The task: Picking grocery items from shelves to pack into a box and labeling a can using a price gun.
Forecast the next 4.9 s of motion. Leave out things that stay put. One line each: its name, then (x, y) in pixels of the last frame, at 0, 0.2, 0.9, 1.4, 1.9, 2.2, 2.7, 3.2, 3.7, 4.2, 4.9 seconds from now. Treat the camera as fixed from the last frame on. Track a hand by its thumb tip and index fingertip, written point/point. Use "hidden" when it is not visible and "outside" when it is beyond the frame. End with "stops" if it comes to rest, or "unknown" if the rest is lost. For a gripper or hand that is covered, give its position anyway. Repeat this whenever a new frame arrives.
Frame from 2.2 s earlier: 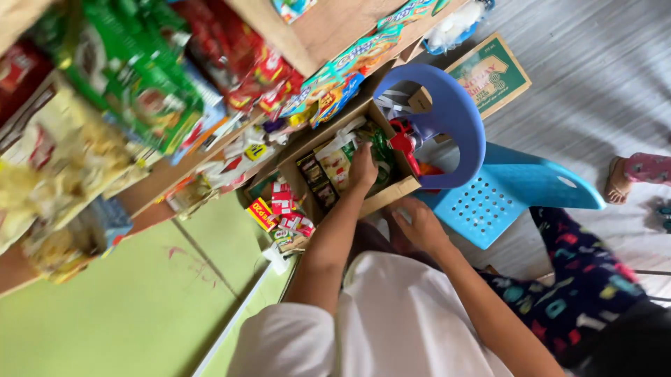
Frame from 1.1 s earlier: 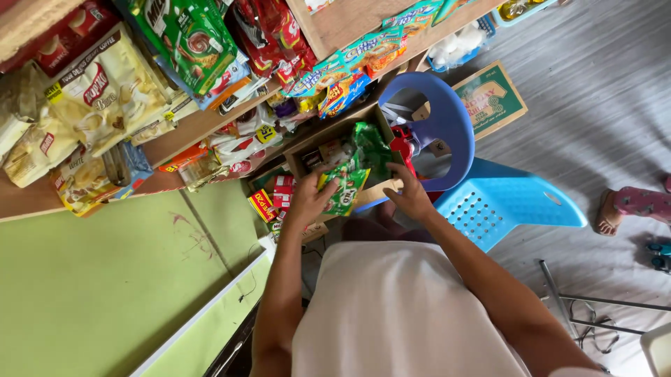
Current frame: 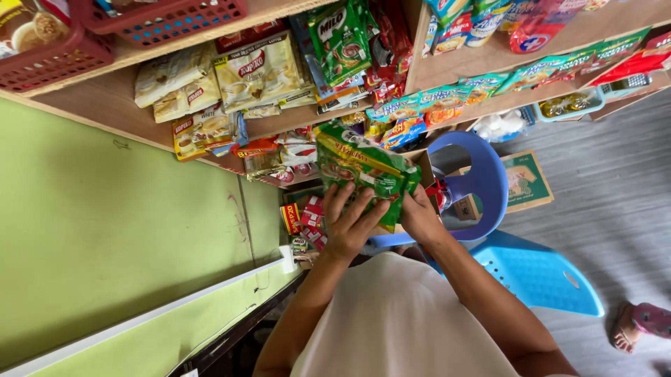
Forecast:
green Milo sachet strip: (365, 171) (371, 168) (321, 177) (359, 196) (321, 170) (345, 157) (359, 161) (372, 162) (376, 191) (368, 188) (394, 153)
left hand: (382, 208)/(387, 202) (387, 213)/(385, 197) (295, 140)/(292, 109) (334, 168)/(347, 149) (282, 123)/(269, 67) (362, 216)/(382, 194) (335, 190)/(316, 146) (347, 184)/(342, 159) (324, 170)/(361, 166) (348, 185)/(340, 158) (361, 196)/(361, 168)
right hand: (394, 186)/(382, 177) (398, 190)/(388, 175) (397, 217)/(390, 207) (405, 223)/(397, 207) (385, 212)/(374, 196) (380, 198)/(372, 181) (385, 195)/(382, 166) (393, 173)/(396, 149) (417, 183)/(395, 178) (422, 181)/(420, 143) (437, 133)/(419, 126)

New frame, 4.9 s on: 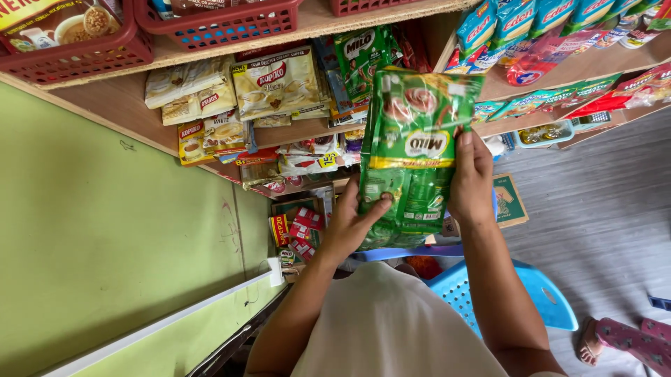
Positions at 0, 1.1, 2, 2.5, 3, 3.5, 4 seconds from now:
green Milo sachet strip: (414, 157) (424, 202) (360, 159) (341, 158) (396, 149) (418, 192) (407, 146)
left hand: (381, 199)/(379, 171) (390, 159)/(397, 124) (350, 113)/(345, 79) (344, 112)/(336, 72) (384, 146)/(401, 118) (392, 196)/(402, 150) (397, 155)/(381, 127)
right hand: (458, 138)/(439, 132) (458, 181)/(454, 166) (418, 229)/(401, 195) (378, 217)/(372, 206) (421, 172)/(420, 141) (460, 146)/(449, 134) (443, 158)/(471, 104)

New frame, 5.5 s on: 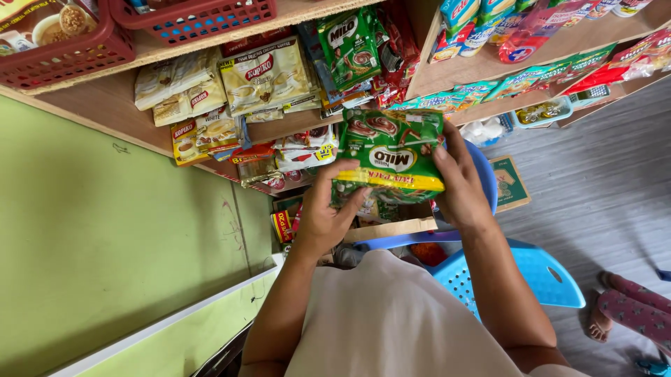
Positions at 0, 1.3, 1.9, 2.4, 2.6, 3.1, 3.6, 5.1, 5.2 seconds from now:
green Milo sachet strip: (390, 157) (353, 172) (331, 210) (298, 189) (287, 162) (212, 61) hidden hidden hidden
left hand: (367, 192)/(347, 158) (332, 179)/(310, 138) (289, 216)/(288, 199) (283, 205)/(264, 176) (268, 184)/(252, 154) (168, 56)/(148, 41) (179, 17)/outside unknown
right hand: (436, 153)/(435, 119) (386, 209)/(382, 180) (365, 217)/(363, 174) (325, 197)/(336, 158) (310, 173)/(324, 129) (263, 96)/(267, 64) (293, 126)/(288, 112) (389, 171)/(385, 165) (400, 177)/(397, 170)

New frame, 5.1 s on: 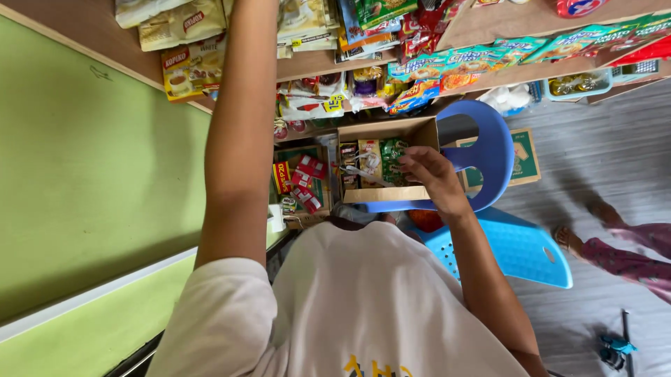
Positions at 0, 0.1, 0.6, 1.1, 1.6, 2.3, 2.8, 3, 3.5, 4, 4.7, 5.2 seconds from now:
yellow Nescafe sachet pack: (369, 162) (369, 162) (369, 162) (369, 162) (373, 175) (378, 178) (388, 168) (394, 176) (296, 154) (270, 113) outside outside
white plastic strap: (367, 176) (367, 176) (367, 176) (388, 193) (392, 175) (387, 170) stops
right hand: (409, 163)/(405, 155) (419, 170)/(417, 162) (408, 209)/(413, 191) (401, 209)/(403, 187) (402, 211)/(402, 188) (399, 212)/(401, 190) (423, 186)/(411, 189) (404, 168)/(396, 162) (304, 151)/(305, 131) (275, 97)/(283, 75) outside (271, 21)/outside

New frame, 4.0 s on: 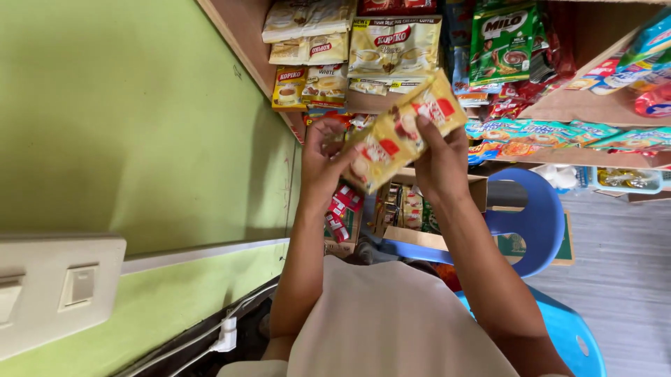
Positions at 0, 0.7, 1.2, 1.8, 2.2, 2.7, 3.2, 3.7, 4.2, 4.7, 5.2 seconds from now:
yellow Nescafe sachet pack: (404, 131) (404, 28) (400, 27) (399, 44) stops
black coffee sachet pack: (390, 205) (390, 205) (390, 205) (390, 205) (390, 205) (387, 203) (387, 214) (387, 213) (422, 224) (401, 146) (399, 42)
left hand: (360, 149)/(340, 126) (373, 55)/outside (364, 44)/(365, 9) (408, 130)/(400, 108) (412, 215)/(405, 207) (399, 208)/(389, 201) (399, 211)/(389, 214) (401, 213)/(392, 217) (424, 221)/(427, 214) (367, 163)/(359, 142) (379, 30)/(362, 4)
right hand: (424, 118)/(432, 101) (438, 25)/(430, 16) (414, 54)/(437, 10) (438, 167)/(435, 155) (432, 246)/(438, 232) (442, 243)/(446, 230) (445, 240)/(448, 228) (440, 246)/(442, 231) (472, 214)/(445, 211) (435, 140)/(434, 129) (436, 42)/(436, 38)

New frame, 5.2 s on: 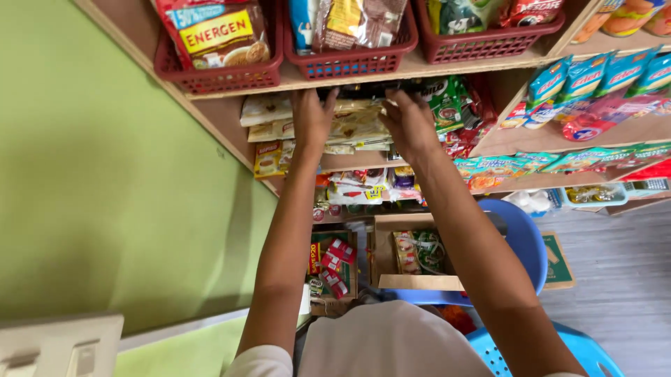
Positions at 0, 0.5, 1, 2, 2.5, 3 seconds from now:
black coffee sachet pack: (362, 91) (353, 93) (357, 94) hidden hidden (290, 102)
left hand: (339, 88)/(319, 69) (333, 99)/(314, 79) (330, 105)/(318, 86) (401, 257)/(395, 253) (404, 244)/(398, 244) (397, 228)/(398, 230)
right hand: (394, 91)/(393, 87) (402, 81)/(404, 73) (388, 111)/(397, 87) (432, 261)/(438, 260) (431, 260)/(435, 259) (447, 259)/(447, 257)

